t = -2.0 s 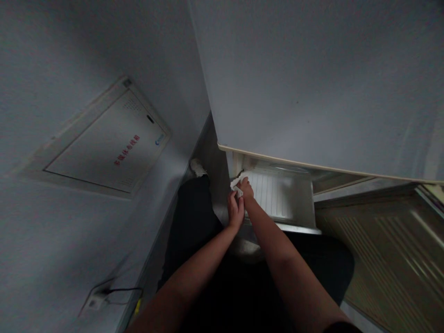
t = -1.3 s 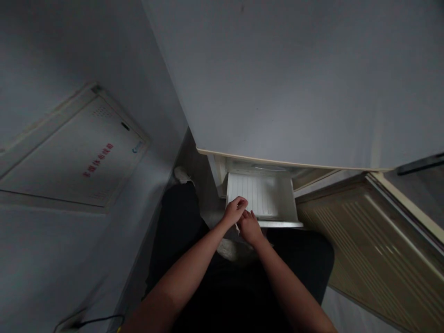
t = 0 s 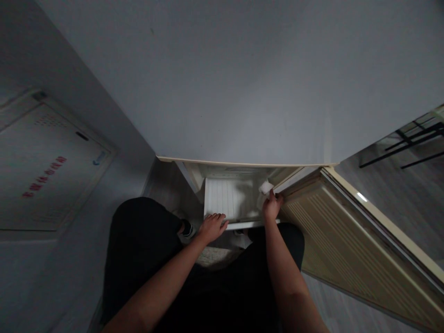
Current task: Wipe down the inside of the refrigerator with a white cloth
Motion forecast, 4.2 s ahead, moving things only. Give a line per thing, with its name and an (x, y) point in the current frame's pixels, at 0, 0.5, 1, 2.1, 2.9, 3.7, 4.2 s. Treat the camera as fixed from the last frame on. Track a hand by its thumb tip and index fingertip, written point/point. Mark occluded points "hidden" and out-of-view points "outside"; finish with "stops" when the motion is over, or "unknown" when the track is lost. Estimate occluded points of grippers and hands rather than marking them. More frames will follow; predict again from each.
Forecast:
white cloth: (266, 190) (267, 189) (264, 189) (271, 190) (245, 205) (262, 196) (263, 192)
right hand: (269, 200)/(271, 190) (270, 196)/(272, 191) (271, 192)/(270, 193) (271, 194)/(273, 190) (247, 204)/(252, 200) (273, 190)/(272, 194) (264, 193)/(273, 187)

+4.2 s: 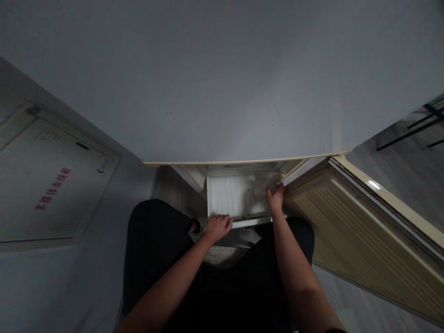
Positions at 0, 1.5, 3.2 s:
white cloth: (268, 187) (276, 206) hidden
left hand: (230, 221)/(228, 221) (230, 220)/(228, 221) (223, 211)/(220, 203)
right hand: (268, 188)/(278, 181) (285, 213)/(284, 211) (234, 220)/(236, 220)

